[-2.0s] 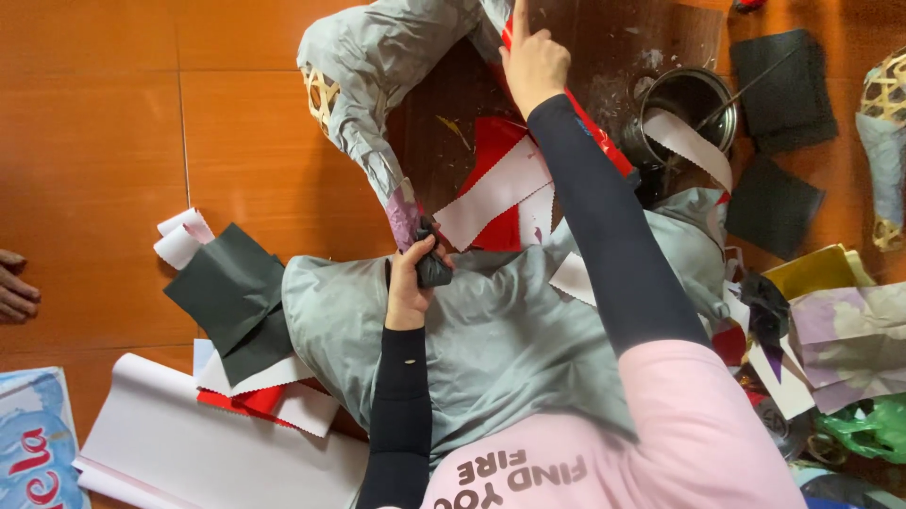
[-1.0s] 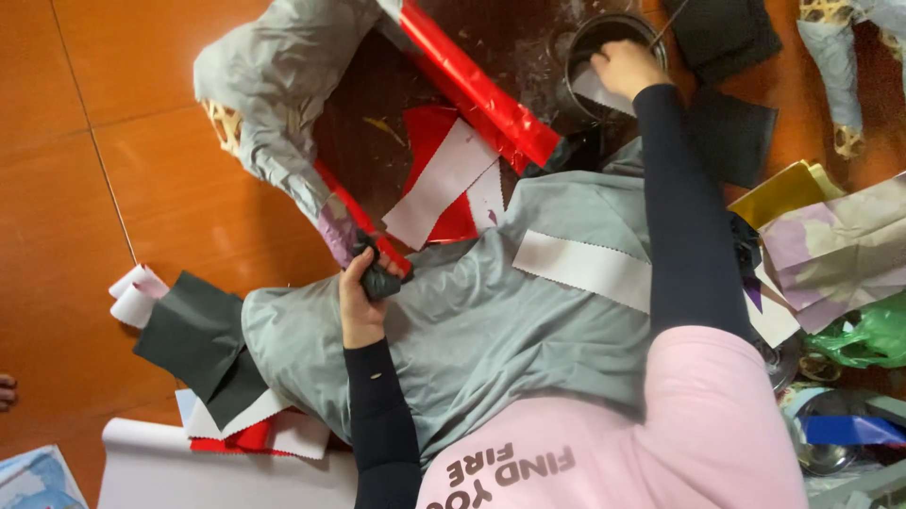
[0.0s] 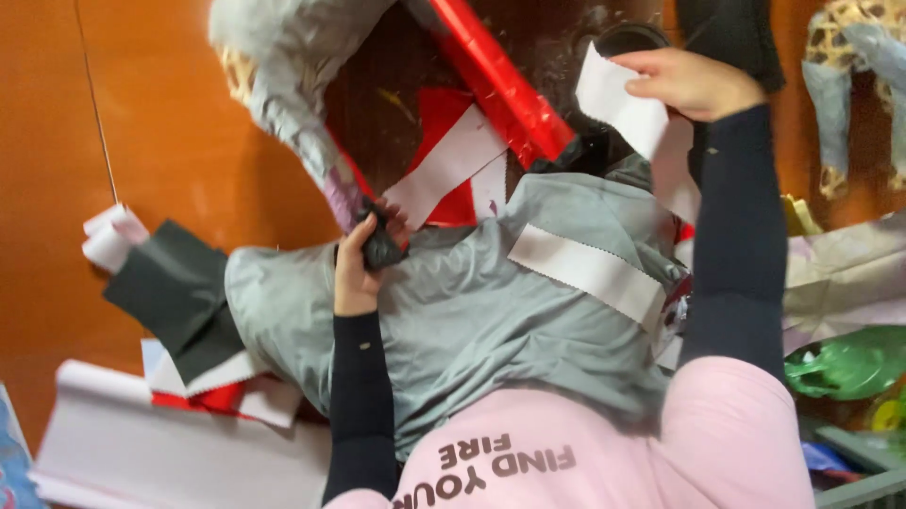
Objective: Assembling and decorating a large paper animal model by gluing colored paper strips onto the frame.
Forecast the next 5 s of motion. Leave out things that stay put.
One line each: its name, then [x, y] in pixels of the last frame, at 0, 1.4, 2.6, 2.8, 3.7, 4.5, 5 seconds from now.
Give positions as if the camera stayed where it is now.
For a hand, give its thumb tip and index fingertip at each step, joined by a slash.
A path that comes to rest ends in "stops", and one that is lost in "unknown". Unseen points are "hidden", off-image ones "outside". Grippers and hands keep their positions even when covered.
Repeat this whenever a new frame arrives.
grey paper animal model with red legs: [297, 42] [307, 156] [305, 158] [305, 158] [326, 152] [320, 151] [319, 155]
long red paper strip with white back: [644, 124] [417, 191] [393, 180] [395, 183] [408, 156] [357, 232] [356, 235]
left hand: [371, 217]/[382, 202] [334, 235]/[338, 234] [343, 238]/[325, 220] [364, 224]/[352, 207] [340, 229]/[381, 206] [324, 268]/[307, 262] [350, 248]/[353, 244]
right hand: [623, 94]/[599, 74] [392, 234]/[359, 216] [384, 203]/[380, 203] [389, 202]/[384, 198] [353, 213]/[379, 162] [355, 216]/[361, 188] [347, 219]/[368, 162]

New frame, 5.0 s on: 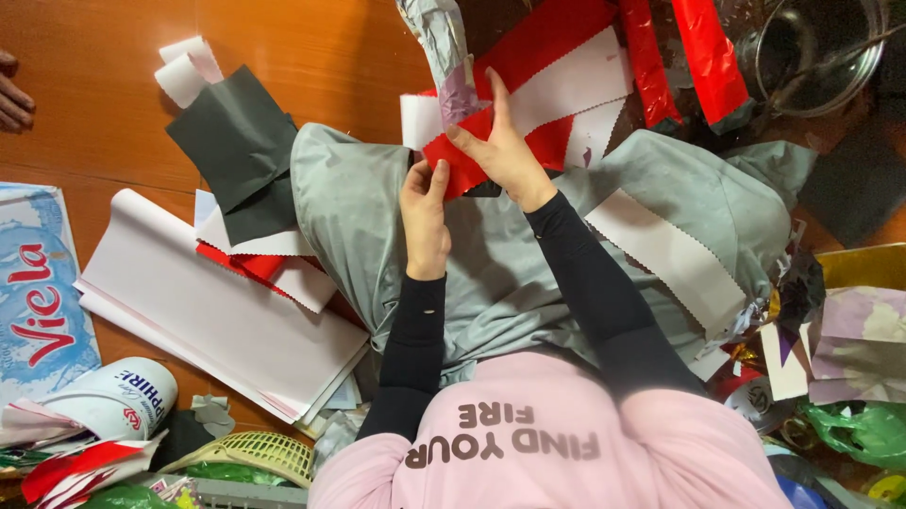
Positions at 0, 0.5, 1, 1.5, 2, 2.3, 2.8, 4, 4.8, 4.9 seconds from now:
grey paper animal model with red legs: [443, 42] [443, 46] [442, 52] [446, 50] [453, 43] [458, 45] [462, 42] [461, 61] [457, 76] [424, 42]
long red paper strip with white back: [453, 153] [461, 142] [460, 140] [461, 133] [480, 133] [503, 124] [527, 130] [480, 139] [256, 78] [458, 122]
left hand: [437, 162]/[441, 158] [444, 157]/[430, 145] [448, 150]/[460, 128] [475, 153]/[467, 123] [468, 150]/[475, 133] [470, 151]/[480, 137] [475, 156]/[487, 137] [474, 159]/[454, 136] [429, 28]/[405, 20] [537, 32]/[543, 0]
right hand: [449, 130]/[492, 69] [478, 109]/[484, 84] [476, 117]/[486, 83] [466, 144]/[492, 93] [534, 131]/[527, 167] [536, 137]/[537, 139] [547, 150]/[545, 139] [471, 141]/[461, 128] [459, 176]/[459, 136] [477, 167]/[466, 140]

